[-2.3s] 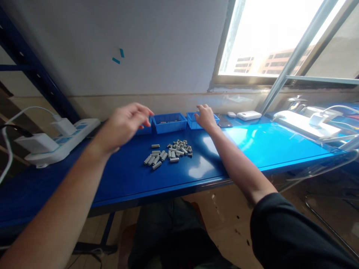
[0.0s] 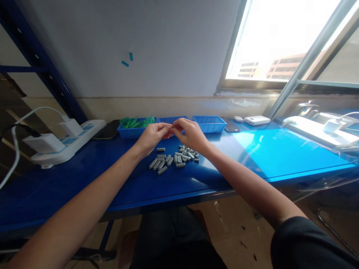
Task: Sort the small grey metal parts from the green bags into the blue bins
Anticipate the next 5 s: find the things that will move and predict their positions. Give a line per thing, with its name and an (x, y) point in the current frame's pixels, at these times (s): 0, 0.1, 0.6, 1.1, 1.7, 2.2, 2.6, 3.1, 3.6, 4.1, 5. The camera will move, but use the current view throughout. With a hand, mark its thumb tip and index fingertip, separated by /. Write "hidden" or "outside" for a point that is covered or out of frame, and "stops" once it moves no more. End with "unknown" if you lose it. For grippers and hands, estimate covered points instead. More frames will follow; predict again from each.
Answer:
small grey metal part: hidden hidden hidden hidden (174, 137) (212, 104) hidden hidden hidden hidden hidden
small grey metal part: hidden hidden hidden hidden hidden hidden (174, 146) (172, 140) (204, 114) hidden hidden
small grey metal part: hidden hidden hidden hidden hidden hidden hidden hidden hidden (174, 133) (199, 121)
left hand: (175, 127)/(175, 129) (176, 129)/(177, 128) (177, 147)/(178, 148) (170, 143)/(172, 142) (169, 142)/(174, 135) (177, 145)/(183, 140) (174, 145)/(171, 146) (168, 139)/(170, 136) (181, 151)/(182, 147) (173, 144)/(176, 138) (180, 148)/(179, 148)
right hand: (173, 130)/(172, 129) (177, 124)/(176, 126) (191, 121)/(193, 119) (172, 146)/(175, 141) (174, 144)/(173, 142) (208, 110)/(209, 105) (177, 131)/(177, 128) (172, 143)/(173, 141) (203, 117)/(204, 116) (178, 135)/(174, 135) (198, 122)/(198, 120)

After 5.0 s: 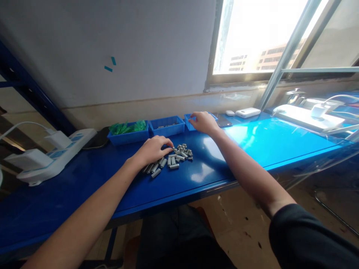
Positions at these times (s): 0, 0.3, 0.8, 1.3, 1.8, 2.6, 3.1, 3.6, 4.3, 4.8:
small grey metal part: hidden (168, 142) (193, 95) hidden hidden hidden hidden hidden hidden hidden
small grey metal part: hidden hidden hidden (167, 139) (162, 131) hidden hidden hidden hidden hidden
small grey metal part: hidden hidden hidden hidden hidden (183, 140) (188, 114) hidden hidden hidden
small grey metal part: hidden hidden hidden hidden hidden hidden hidden (165, 144) (190, 101) hidden
left hand: (173, 149)/(173, 148) (169, 147)/(169, 145) (172, 145)/(176, 145) (168, 142)/(167, 140) (166, 129)/(164, 133) (175, 148)/(177, 146) (173, 145)/(178, 142) (167, 144)/(166, 143) (175, 143)/(177, 141) (171, 144)/(169, 144)
right hand: (189, 120)/(189, 118) (170, 143)/(171, 142) (191, 103)/(190, 103) (177, 128)/(176, 132) (165, 136)/(161, 132) (188, 140)/(184, 140) (194, 117)/(188, 116) (175, 135)/(170, 132) (189, 110)/(188, 108) (174, 138)/(172, 135)

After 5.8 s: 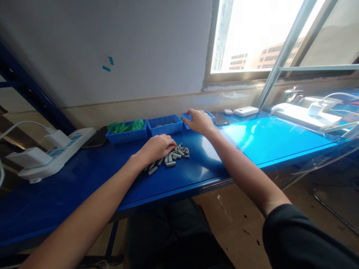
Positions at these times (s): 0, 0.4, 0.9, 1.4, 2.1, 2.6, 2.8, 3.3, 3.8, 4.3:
small grey metal part: hidden hidden (165, 140) (163, 136) (180, 114) hidden hidden hidden hidden hidden
small grey metal part: hidden hidden hidden hidden hidden (169, 140) (162, 131) (162, 132) (161, 133) hidden
left hand: (175, 147)/(176, 148) (172, 147)/(174, 144) (165, 141)/(166, 140) (162, 135)/(165, 134) (169, 138)/(170, 135) (171, 139)/(169, 141) (165, 131)/(161, 133) (164, 132)/(165, 133) (161, 132)/(161, 133) (178, 147)/(179, 146)
right hand: (185, 120)/(187, 116) (171, 133)/(171, 130) (169, 138)/(168, 136) (163, 138)/(168, 140) (182, 115)/(181, 120) (180, 124)/(177, 120) (165, 134)/(159, 130) (165, 134)/(161, 134) (166, 135)/(160, 134) (198, 112)/(198, 108)

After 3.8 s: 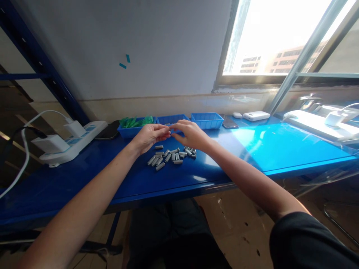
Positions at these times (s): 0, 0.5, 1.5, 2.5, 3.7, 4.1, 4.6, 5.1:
small grey metal part: hidden hidden hidden hidden hidden (172, 132) (210, 94) hidden
left hand: (171, 130)/(170, 131) (185, 145)/(186, 145) (186, 144)/(186, 144) (182, 147)/(178, 149) (187, 145)/(194, 143) (176, 136)/(172, 133) (182, 145)/(188, 142) (177, 146)/(175, 147)
right hand: (175, 133)/(169, 131) (207, 112)/(208, 109) (208, 111)/(209, 108) (205, 109)/(206, 106) (205, 113)/(206, 111) (178, 138)/(175, 134) (205, 102)/(204, 100) (183, 140)/(181, 136)

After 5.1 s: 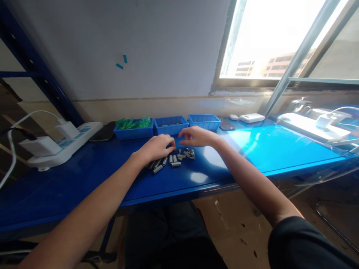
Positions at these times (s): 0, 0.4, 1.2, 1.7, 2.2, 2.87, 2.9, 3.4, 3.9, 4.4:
small grey metal part: hidden hidden hidden (182, 153) (172, 130) (205, 101) (207, 103) hidden hidden hidden
left hand: (174, 148)/(173, 149) (173, 146)/(172, 147) (182, 157)/(181, 159) (177, 149)/(178, 152) (172, 131)/(171, 133) (193, 152)/(196, 139) (195, 155)/(199, 144) (179, 149)/(181, 148) (170, 143)/(179, 142) (167, 137)/(172, 134)
right hand: (181, 142)/(179, 138) (180, 145)/(175, 146) (184, 125)/(184, 124) (174, 134)/(174, 136) (173, 129)/(173, 131) (203, 110)/(199, 106) (204, 111)/(202, 107) (187, 144)/(185, 140) (191, 125)/(186, 126) (182, 144)/(175, 143)

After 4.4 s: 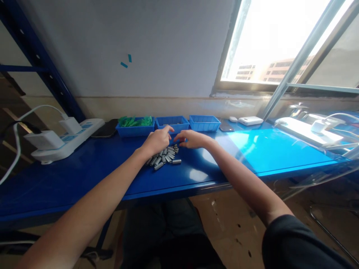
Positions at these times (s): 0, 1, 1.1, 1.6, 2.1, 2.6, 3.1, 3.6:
small grey metal part: hidden hidden hidden hidden (180, 149) (209, 104) hidden hidden
small grey metal part: hidden hidden hidden hidden hidden hidden (179, 127) (204, 102)
left hand: (168, 136)/(174, 133) (168, 138)/(170, 142) (168, 138)/(170, 141) (170, 139)/(173, 142) (173, 140)/(174, 143) (184, 151)/(182, 150) (179, 130)/(174, 129) (184, 143)/(183, 139)
right hand: (182, 144)/(175, 142) (177, 147)/(172, 147) (178, 147)/(175, 148) (182, 149)/(179, 151) (184, 150)/(179, 150) (207, 111)/(206, 109) (179, 130)/(175, 127) (202, 109)/(202, 107)

